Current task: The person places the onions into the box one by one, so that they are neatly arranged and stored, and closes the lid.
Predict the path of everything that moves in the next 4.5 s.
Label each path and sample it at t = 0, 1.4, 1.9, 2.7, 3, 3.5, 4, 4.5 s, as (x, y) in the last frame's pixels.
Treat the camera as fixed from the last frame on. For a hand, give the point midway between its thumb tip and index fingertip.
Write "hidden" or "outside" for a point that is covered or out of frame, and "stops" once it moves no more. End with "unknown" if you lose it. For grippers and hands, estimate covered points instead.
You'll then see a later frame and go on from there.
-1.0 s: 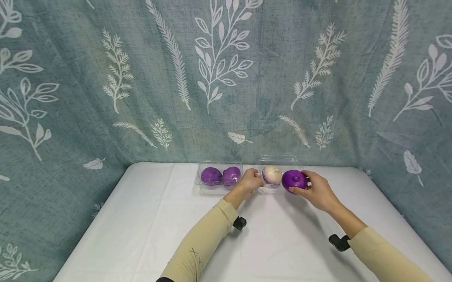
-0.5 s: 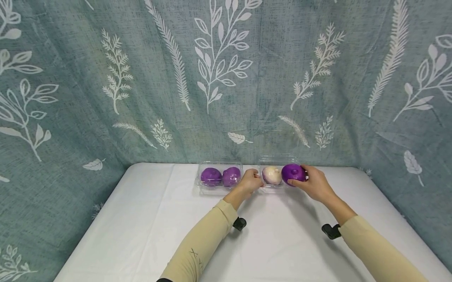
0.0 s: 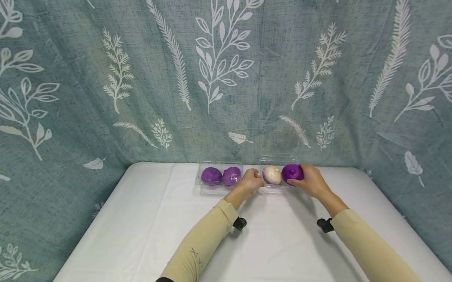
right hand: (295, 173) (304, 158) (308, 145) (313, 144) (314, 150) (316, 163) (314, 176) (311, 179)

